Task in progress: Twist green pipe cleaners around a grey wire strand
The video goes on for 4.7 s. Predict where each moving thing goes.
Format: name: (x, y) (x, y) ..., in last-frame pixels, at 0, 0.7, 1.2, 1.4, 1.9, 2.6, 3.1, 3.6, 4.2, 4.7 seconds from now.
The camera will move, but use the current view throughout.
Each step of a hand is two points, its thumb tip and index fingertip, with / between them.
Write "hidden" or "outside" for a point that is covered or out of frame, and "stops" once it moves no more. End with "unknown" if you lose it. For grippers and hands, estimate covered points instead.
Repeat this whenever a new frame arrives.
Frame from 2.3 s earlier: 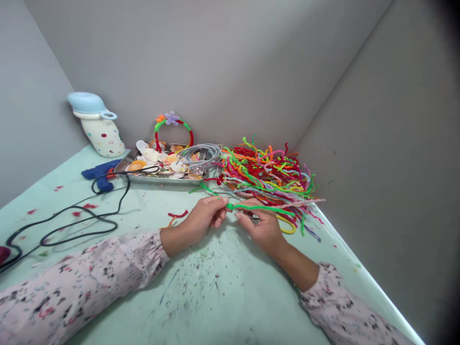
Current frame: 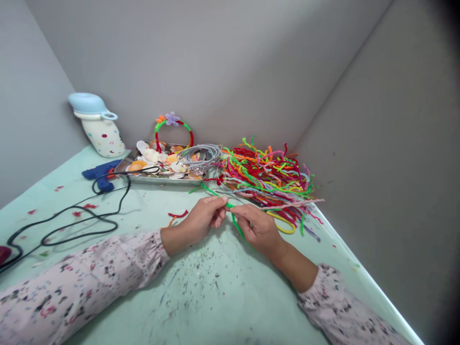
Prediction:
left hand: (229, 197)/(225, 214) (229, 197)/(225, 213) (234, 206)/(226, 216) (233, 203)/(225, 214) (233, 205)/(223, 214) (233, 206)/(225, 212) (233, 207)/(227, 212) (234, 207)/(229, 211) (233, 205)/(225, 214) (231, 203)/(224, 214)

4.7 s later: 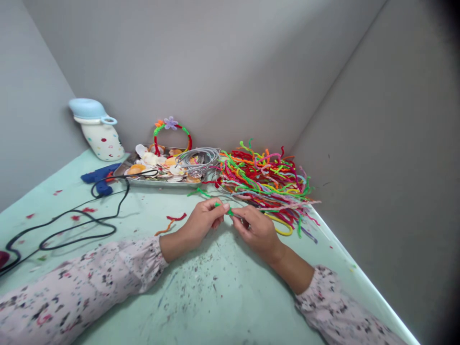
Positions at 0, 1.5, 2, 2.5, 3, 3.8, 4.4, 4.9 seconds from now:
left hand: (229, 206)/(222, 216) (230, 205)/(222, 215) (230, 207)/(226, 216) (230, 209)/(228, 221) (232, 212)/(231, 225) (231, 209)/(228, 221) (230, 208)/(229, 216) (231, 211)/(230, 215)
right hand: (236, 219)/(230, 214) (236, 218)/(233, 207) (236, 218)/(236, 213) (239, 216)/(239, 211) (238, 210)/(242, 208) (240, 212)/(239, 212) (240, 211)/(240, 217) (238, 211)/(240, 218)

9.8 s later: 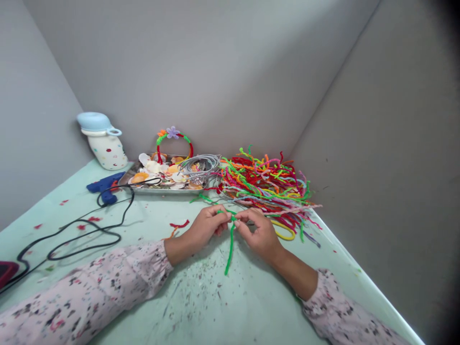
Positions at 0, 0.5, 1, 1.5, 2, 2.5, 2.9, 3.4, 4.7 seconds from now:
right hand: (237, 222)/(235, 221) (237, 221)/(234, 220) (237, 223)/(234, 220) (237, 221)/(234, 221) (238, 222)/(233, 219) (239, 221)/(233, 218) (238, 223)/(233, 209) (239, 222)/(233, 211) (238, 224)/(231, 219)

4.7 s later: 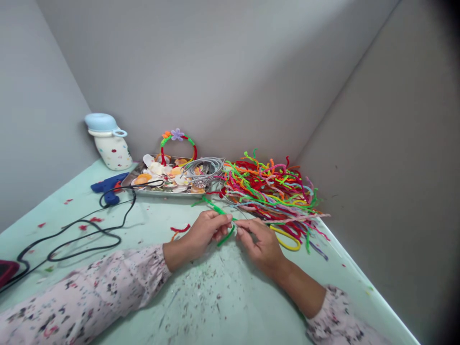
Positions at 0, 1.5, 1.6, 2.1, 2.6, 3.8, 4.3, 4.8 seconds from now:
right hand: (240, 232)/(233, 225) (239, 233)/(233, 230) (237, 235)/(231, 234) (234, 237)/(234, 215) (235, 235)/(236, 213) (245, 222)/(246, 229) (246, 222)/(245, 228) (242, 225)/(241, 228)

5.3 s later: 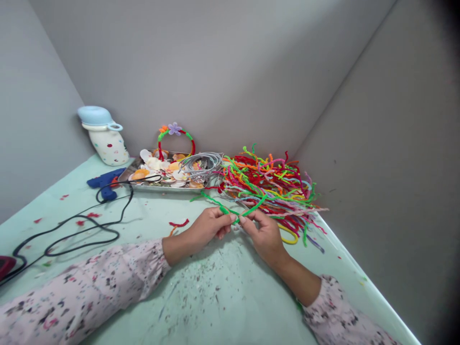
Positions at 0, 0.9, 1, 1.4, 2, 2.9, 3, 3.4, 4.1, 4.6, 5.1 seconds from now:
left hand: (236, 216)/(229, 229) (234, 215)/(228, 226) (234, 215)/(228, 226) (233, 216)/(230, 223) (230, 210)/(229, 215) (232, 210)/(227, 218) stops
right hand: (242, 218)/(243, 225) (238, 223)/(237, 223) (238, 224)/(237, 223) (237, 225)/(237, 224) (237, 225)/(237, 224) (238, 224)/(236, 224) (238, 224)/(236, 224) (240, 224)/(235, 223) stops

